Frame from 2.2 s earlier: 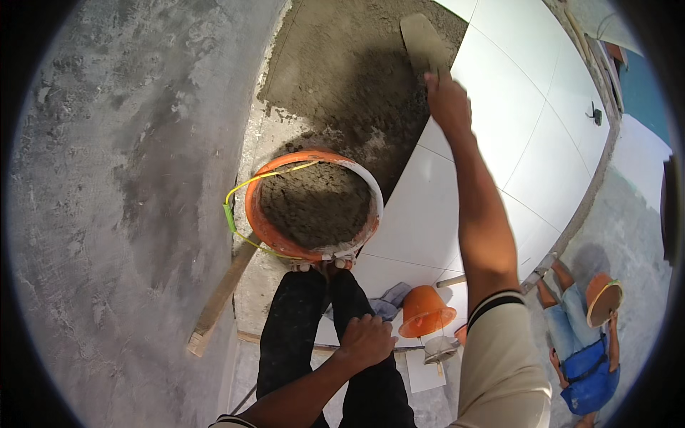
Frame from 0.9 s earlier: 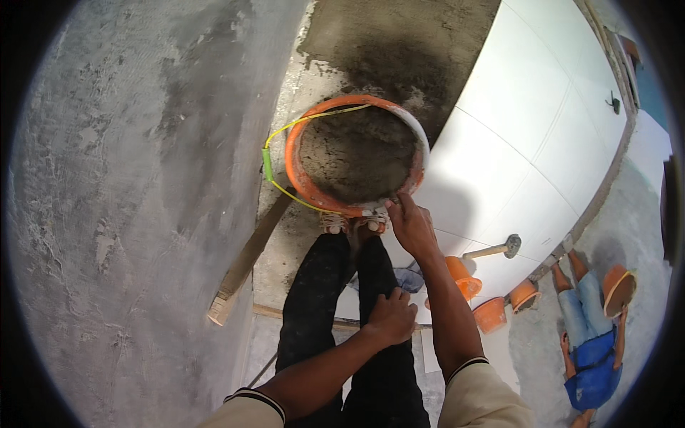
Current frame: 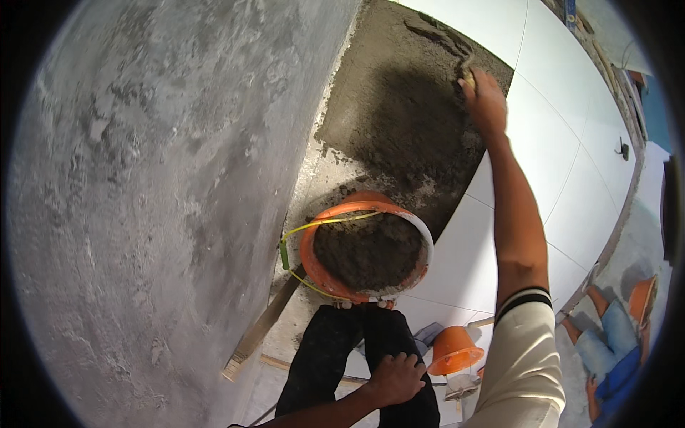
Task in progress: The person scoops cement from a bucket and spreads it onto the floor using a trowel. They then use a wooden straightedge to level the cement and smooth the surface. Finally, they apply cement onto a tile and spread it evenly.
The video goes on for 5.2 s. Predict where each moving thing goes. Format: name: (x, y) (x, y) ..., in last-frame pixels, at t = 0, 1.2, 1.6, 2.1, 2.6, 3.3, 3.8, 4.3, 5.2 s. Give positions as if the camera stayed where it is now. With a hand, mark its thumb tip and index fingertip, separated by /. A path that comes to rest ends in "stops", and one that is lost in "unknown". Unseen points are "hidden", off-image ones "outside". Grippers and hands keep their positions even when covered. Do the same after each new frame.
steel trowel with wooden handle: (449, 48) (473, 83) (406, 52) (466, 96) (446, 91) (477, 98) (468, 88) (405, 280) (497, 155)
left hand: (422, 385)/(416, 371) (414, 381)/(407, 370) (413, 381)/(406, 370) (411, 381)/(403, 370) (406, 384)/(401, 371) (414, 382)/(405, 371) (415, 383)/(407, 371) (411, 384)/(412, 370) (410, 387)/(413, 368)
right hand: (464, 81)/(473, 67) (471, 92)/(462, 98) (412, 60)/(401, 67) (462, 104)/(453, 112) (447, 109)/(436, 113) (479, 115)/(468, 116) (470, 106)/(465, 109) (406, 323)/(415, 313) (493, 198)/(492, 193)

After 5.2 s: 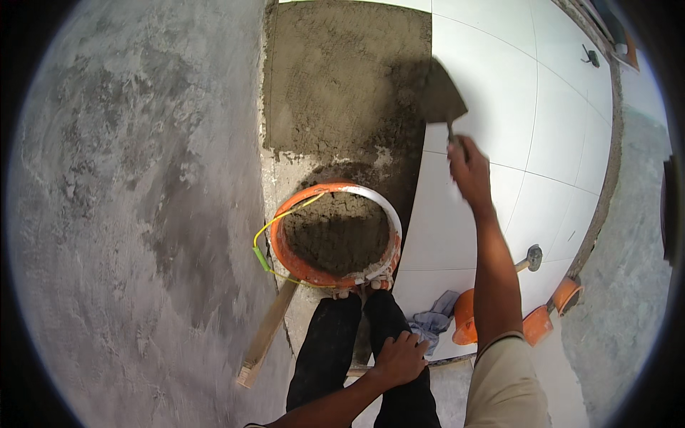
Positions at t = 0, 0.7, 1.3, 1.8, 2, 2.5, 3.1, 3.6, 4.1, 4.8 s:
steel trowel with wooden handle: (442, 100) (418, 40) (412, 41) (389, 36) (418, 44) (403, 76) (341, 51) (392, 113) (379, 248) (349, 241)
left hand: (425, 363)/(425, 343) (426, 356)/(424, 335) (430, 358)/(429, 334) (432, 357)/(430, 333) (432, 357)/(432, 333) (435, 358)/(433, 334) (430, 354)/(429, 331) (432, 367)/(435, 344) (428, 374)/(427, 357) (430, 372)/(429, 356)
right hand: (451, 145)/(452, 140) (417, 59)/(426, 63) (416, 54)/(414, 63) (399, 45)/(401, 59) (423, 54)/(424, 69) (411, 93)/(409, 104) (340, 67)/(344, 75) (401, 135)/(410, 140) (386, 285)/(398, 275) (367, 268)/(375, 258)

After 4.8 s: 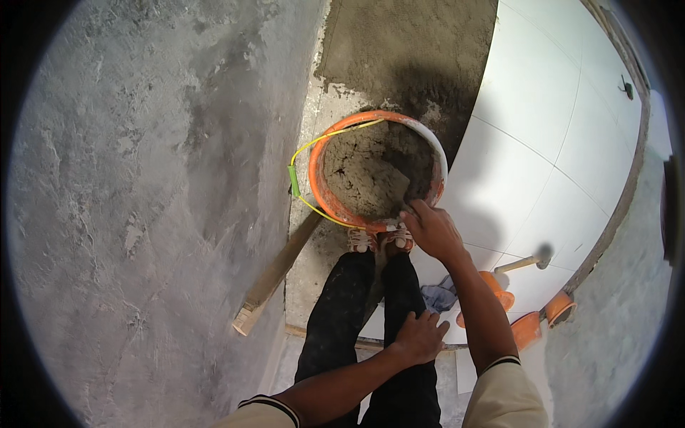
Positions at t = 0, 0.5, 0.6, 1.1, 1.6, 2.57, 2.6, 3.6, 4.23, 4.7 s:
steel trowel with wooden handle: (390, 184) (422, 70) (415, 55) (403, 5) (391, 83) (429, 57) (426, 52) (443, 172) (394, 170) (470, 126)
left hand: (440, 344)/(441, 327) (449, 336)/(452, 316) (453, 335)/(455, 314) (462, 330)/(464, 305) (459, 332)/(462, 306) (456, 331)/(460, 306) (457, 331)/(461, 306) (437, 348)/(443, 328) (434, 347)/(439, 328) (439, 344)/(445, 323)
right hand: (404, 215)/(412, 208) (440, 98)/(448, 90) (431, 73)/(440, 69) (429, 20)/(436, 19) (417, 101)/(426, 104) (422, 82)/(432, 86) (425, 79)/(435, 85) (450, 217)/(459, 209) (414, 198)/(420, 197) (487, 166)/(492, 159)

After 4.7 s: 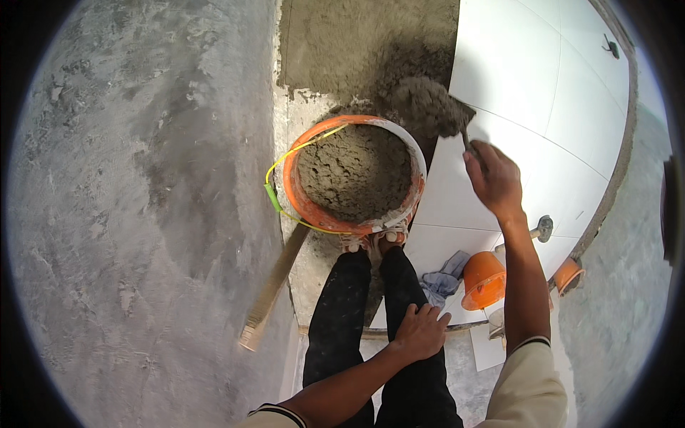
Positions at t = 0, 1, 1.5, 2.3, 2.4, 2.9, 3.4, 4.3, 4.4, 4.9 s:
steel trowel with wooden handle: (445, 113) (393, 76) (448, 116) (360, 173) (357, 163) (428, 159) (481, 84) (445, 88) (439, 99) (443, 68)
left hand: (442, 336)/(446, 314) (454, 330)/(455, 306) (447, 336)/(451, 314) (435, 338)/(441, 318) (433, 342)/(441, 320) (430, 338)/(434, 319) (427, 339)/(427, 328) (436, 340)/(432, 328) stops
right hand: (468, 155)/(473, 145) (422, 96)/(429, 92) (461, 147)/(460, 154) (372, 207)/(383, 208) (362, 189)/(373, 191) (430, 213)/(433, 202) (461, 117)/(466, 114) (451, 117)/(448, 127) (446, 119)/(443, 135) (455, 82)/(441, 91)

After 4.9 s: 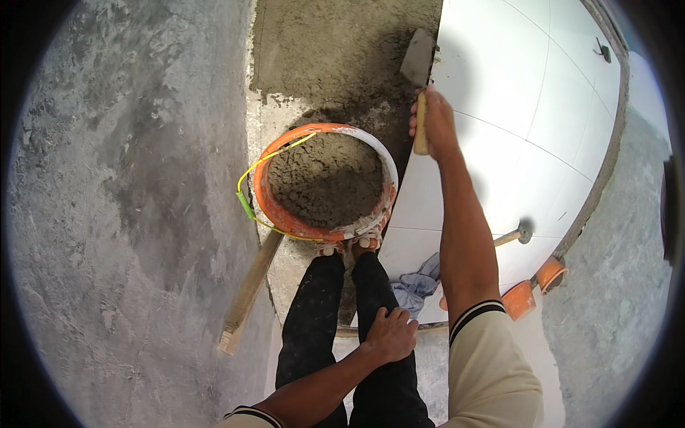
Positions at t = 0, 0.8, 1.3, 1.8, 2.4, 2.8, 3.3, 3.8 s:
steel trowel with wooden handle: (418, 71) (441, 17) (434, 66) (436, 17) (413, 119) (413, 105) (393, 189) (339, 173)
left hand: (413, 340)/(409, 327) (427, 339)/(422, 327) (432, 339)/(426, 325) (426, 342)/(420, 328) (415, 346)/(412, 332) (412, 346)/(408, 331) (416, 345)/(417, 325) (413, 344)/(414, 327)
right hand: (430, 86)/(416, 94) (459, 35)/(466, 35) (450, 82)/(438, 95) (452, 25)/(440, 39) (422, 146)/(415, 150) (423, 130)/(422, 138) (392, 232)/(403, 227) (349, 203)/(359, 196)

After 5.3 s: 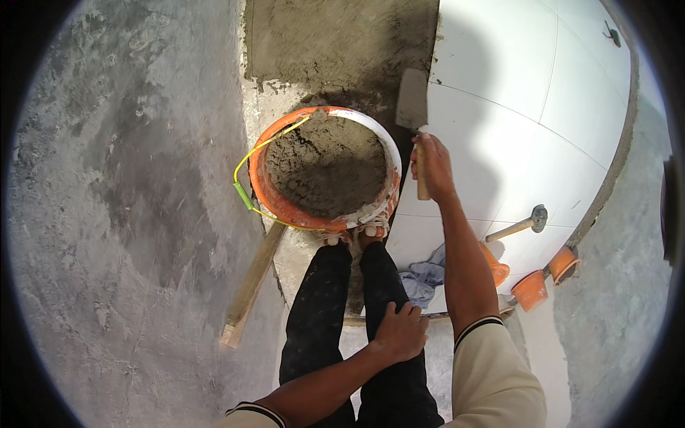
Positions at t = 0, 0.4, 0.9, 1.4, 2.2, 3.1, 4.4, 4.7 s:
steel trowel with wooden handle: (412, 111) (403, 99) (380, 69) (380, 93) (373, 75) (321, 172) (396, 378) (383, 372)
orange cement bucket with yellow handle: (325, 168) (325, 168) (325, 168) (325, 168) (325, 168) (328, 161) (393, 344) (381, 354)
left hand: (424, 338)/(419, 323) (424, 337)/(419, 324) (425, 338)/(421, 323) (429, 334)/(426, 322) (432, 335)/(427, 321) (235, 173)/(250, 171) (287, 328)/(278, 304) (292, 330)/(282, 307)
right hand: (426, 134)/(413, 142) (413, 121)/(402, 133) (401, 84)/(397, 101) (408, 122)/(415, 115) (399, 98)/(406, 98) (295, 239)/(318, 217) (367, 401)/(380, 388) (358, 385)/(358, 379)

